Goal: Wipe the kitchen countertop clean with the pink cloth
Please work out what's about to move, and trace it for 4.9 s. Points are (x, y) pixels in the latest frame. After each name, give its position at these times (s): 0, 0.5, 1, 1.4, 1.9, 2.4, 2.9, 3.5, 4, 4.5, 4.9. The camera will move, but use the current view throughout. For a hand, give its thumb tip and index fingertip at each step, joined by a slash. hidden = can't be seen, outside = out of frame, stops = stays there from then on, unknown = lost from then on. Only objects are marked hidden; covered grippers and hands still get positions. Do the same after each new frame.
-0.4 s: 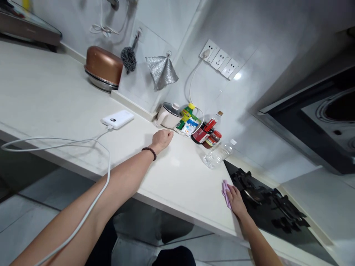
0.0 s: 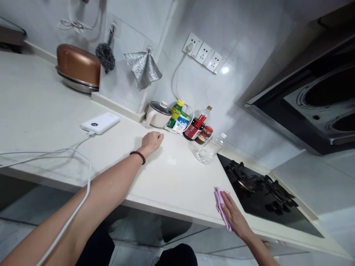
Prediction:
pink cloth: (222, 208) (219, 177) (214, 168) (207, 181) (200, 182) (204, 182) (206, 182) (206, 182) (205, 182) (201, 182) (218, 186)
right hand: (221, 206)/(219, 193) (218, 175)/(216, 171) (214, 166)/(213, 164) (207, 180)/(205, 171) (202, 181)/(200, 172) (210, 178)/(209, 179) (212, 178)/(210, 179) (213, 178)/(213, 179) (220, 175)/(216, 179) (201, 180)/(199, 171) (219, 182)/(216, 176)

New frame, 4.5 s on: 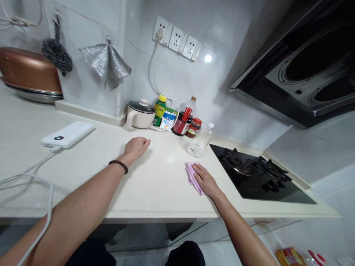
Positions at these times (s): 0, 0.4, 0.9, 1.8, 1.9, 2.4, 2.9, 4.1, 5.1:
pink cloth: (194, 177) (213, 177) (228, 199) (213, 196) (206, 183) (196, 160) (188, 147) (186, 164) (184, 159)
clear plastic bottle with white cap: (201, 141) (201, 141) (201, 141) (201, 141) (201, 141) (201, 141) (181, 132) stops
left hand: (148, 141)/(146, 149) (147, 142)/(143, 150) (148, 143)/(143, 151) (151, 145)/(147, 152) (150, 144)/(147, 152) (152, 146)/(149, 153) (151, 147)/(148, 155) stops
right hand: (193, 175)/(191, 166) (213, 173)/(210, 167) (230, 200)/(226, 194) (213, 199)/(212, 183) (206, 186)/(206, 173) (194, 157)/(195, 152) (187, 146)/(188, 143) (187, 165)/(184, 156) (183, 158)/(182, 151)

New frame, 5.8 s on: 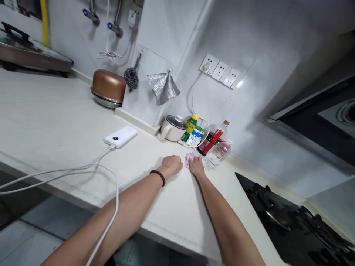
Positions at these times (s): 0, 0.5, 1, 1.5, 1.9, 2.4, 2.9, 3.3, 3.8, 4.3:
pink cloth: (190, 159) (192, 156) (192, 162) (206, 176) (174, 177) (205, 188) (239, 214) (183, 192) (199, 211) (245, 229)
clear plastic bottle with white cap: (216, 156) (231, 163) stops
right hand: (189, 160)/(190, 157) (189, 156)/(189, 152) (192, 162)/(192, 159) (207, 175)/(206, 170) (173, 168)/(175, 160) (207, 188)/(207, 181) (240, 216)/(240, 208) (182, 191)/(186, 181) (200, 212)/(200, 197) (246, 229)/(244, 218)

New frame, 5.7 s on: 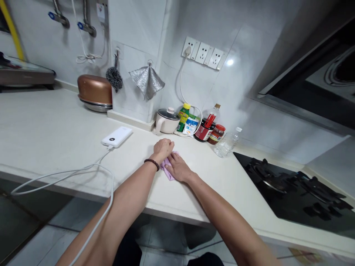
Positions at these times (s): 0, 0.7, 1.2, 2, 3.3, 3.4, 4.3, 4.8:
pink cloth: (168, 169) (177, 171) (155, 142) (180, 164) (118, 172) (118, 171) (144, 146) (178, 163)
left hand: (172, 143)/(171, 147) (182, 167)/(180, 164) (161, 143)/(158, 139) (186, 169)/(186, 159) (125, 175)/(125, 163) (124, 172)/(123, 160) (149, 147)/(146, 141) (184, 168)/(183, 157)
right hand: (164, 167)/(165, 156) (194, 151)/(190, 149) (190, 153)/(186, 153) (188, 154)/(185, 153) (189, 154)/(187, 152) (189, 152)/(186, 151) (191, 152)/(189, 151) (189, 150)/(186, 150)

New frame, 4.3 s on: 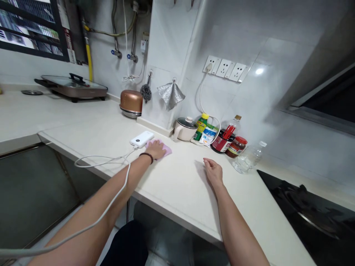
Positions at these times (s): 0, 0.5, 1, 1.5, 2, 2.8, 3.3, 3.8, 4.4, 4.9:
pink cloth: (162, 149) (191, 170) (182, 149) (162, 146) (184, 170) (164, 152) (165, 152) (164, 152) (176, 164) (175, 163)
clear plastic bottle with white cap: (248, 159) (248, 159) (248, 159) (248, 159) (248, 159) (248, 159) (238, 157) (206, 162) (241, 165) (240, 164)
left hand: (167, 151)/(164, 145) (197, 176)/(197, 165) (188, 151)/(185, 146) (167, 147)/(163, 142) (190, 176)/(190, 166) (170, 154)/(166, 147) (170, 154)/(166, 147) (170, 154)/(167, 147) (183, 165)/(186, 157) (171, 140)/(171, 147)
right hand: (205, 160)/(203, 160) (203, 159)/(200, 158) (203, 161)/(201, 160) (203, 161)/(200, 160) (204, 162)/(201, 161) (246, 157)/(273, 161) (235, 154)/(246, 154) (212, 167)/(211, 157) (238, 162)/(249, 164) (191, 159)/(191, 155)

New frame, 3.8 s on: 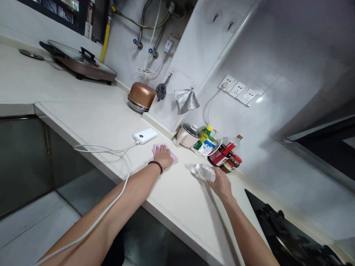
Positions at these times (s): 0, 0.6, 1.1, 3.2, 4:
pink cloth: (166, 155) (178, 170) (178, 169) hidden (186, 174)
clear plastic bottle with white cap: (206, 174) (238, 183) stops
left hand: (172, 158)/(169, 150) (184, 172)/(187, 164) (178, 145)/(175, 152) (184, 152)/(181, 159) (178, 149)/(176, 157)
right hand: (210, 180)/(210, 169) (235, 180)/(243, 183) (195, 169)/(194, 164) unknown

